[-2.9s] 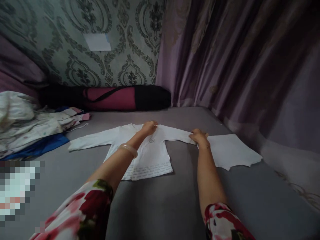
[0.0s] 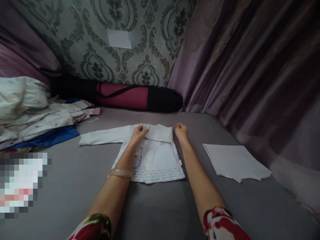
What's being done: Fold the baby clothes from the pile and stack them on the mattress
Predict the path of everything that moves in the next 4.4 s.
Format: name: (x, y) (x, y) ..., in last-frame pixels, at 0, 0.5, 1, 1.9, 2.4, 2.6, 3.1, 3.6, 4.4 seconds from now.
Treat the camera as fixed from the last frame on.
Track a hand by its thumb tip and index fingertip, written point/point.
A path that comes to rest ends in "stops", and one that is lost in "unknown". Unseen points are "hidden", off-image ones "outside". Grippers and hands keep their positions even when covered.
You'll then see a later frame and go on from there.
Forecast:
left hand: (149, 129)/(147, 130) (141, 132)/(142, 125) (138, 135)/(143, 130) (122, 126)/(118, 125) (129, 128)/(126, 126) (140, 130)/(138, 126) (160, 140)/(164, 139) (161, 140)/(163, 139) (153, 136)/(148, 130)
right hand: (177, 125)/(173, 124) (161, 132)/(167, 128) (159, 131)/(166, 127) (141, 135)/(142, 129) (137, 137)/(139, 129) (158, 140)/(156, 131) (169, 144)/(168, 143) (173, 140)/(170, 139) (168, 150)/(168, 139)

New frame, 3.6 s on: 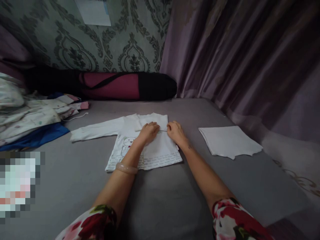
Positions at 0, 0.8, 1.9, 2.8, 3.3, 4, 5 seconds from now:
left hand: (157, 129)/(159, 127) (149, 125)/(143, 119) (92, 132)/(93, 130) (84, 134)/(77, 136) (81, 128)/(77, 130) (91, 104)/(91, 109) (126, 127)/(127, 118)
right hand: (169, 127)/(166, 126) (165, 137)/(163, 127) (138, 155)/(137, 144) (129, 126)/(131, 117) (122, 124)/(124, 117) (115, 131)/(120, 117) (150, 120)/(150, 108)

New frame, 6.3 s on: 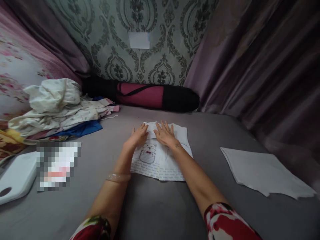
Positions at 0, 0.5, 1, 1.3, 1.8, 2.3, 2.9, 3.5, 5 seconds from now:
left hand: (147, 134)/(148, 127) (134, 132)/(137, 124) (133, 132)/(135, 124) (134, 132)/(137, 124) (159, 129)/(159, 124) (161, 131)/(158, 124) (154, 132)/(150, 125) (140, 148)/(134, 143) (145, 173)/(150, 172)
right hand: (155, 131)/(157, 125) (150, 131)/(152, 124) (140, 129)/(143, 122) (139, 128)/(141, 123) (163, 131)/(163, 125) (166, 131)/(166, 125) (176, 133)/(178, 127) (192, 155)/(191, 149) (191, 180)/(181, 176)

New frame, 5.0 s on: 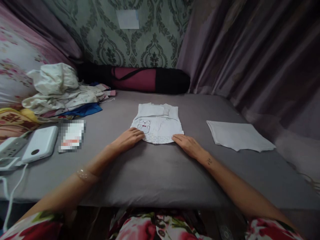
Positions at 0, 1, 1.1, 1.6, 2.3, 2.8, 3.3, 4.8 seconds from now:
white long-sleeved baby shirt: (158, 123) (159, 112) stops
left hand: (142, 138)/(146, 138) (142, 110)/(148, 107) (142, 108)/(148, 105) (146, 104)/(145, 101) (140, 105)/(139, 105) (140, 106)/(138, 108) (159, 112)/(160, 108) (153, 109)/(152, 105)
right hand: (178, 142)/(171, 140) (180, 114)/(172, 112) (179, 112)/(172, 110) (177, 108)/(174, 106) (180, 107)/(180, 104) (180, 107)/(181, 107) (161, 112)/(159, 106) (158, 110)/(159, 104)

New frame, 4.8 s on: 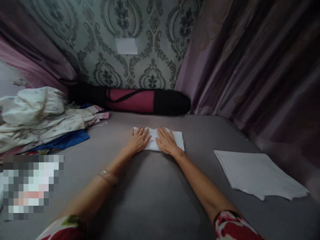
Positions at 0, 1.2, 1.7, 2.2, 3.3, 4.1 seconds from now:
left hand: (150, 137)/(148, 130) (140, 138)/(138, 131) (139, 138)/(140, 131) (136, 136)/(138, 130) (128, 130)/(132, 127) (154, 138)/(154, 131)
right hand: (156, 138)/(157, 130) (170, 138)/(173, 132) (161, 134)/(163, 127) (150, 133)/(153, 129) (130, 138)/(132, 129) (155, 138)/(155, 131)

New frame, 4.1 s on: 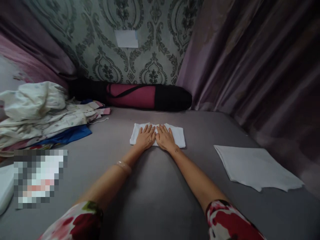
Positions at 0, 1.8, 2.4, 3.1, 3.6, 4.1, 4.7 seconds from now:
white long-sleeved baby shirt: (158, 135) (158, 134) (165, 138) (161, 157) stops
left hand: (156, 133)/(156, 127) (146, 125)/(145, 124) (139, 135)/(143, 131) (131, 169)/(140, 167) (156, 152)/(157, 142) (157, 151)/(157, 142) (152, 149)/(146, 140)
right hand: (157, 133)/(157, 126) (175, 129)/(173, 128) (190, 142)/(185, 139) (192, 171)/(183, 169) (158, 153)/(157, 142) (161, 152)/(161, 142) (168, 151)/(171, 142)

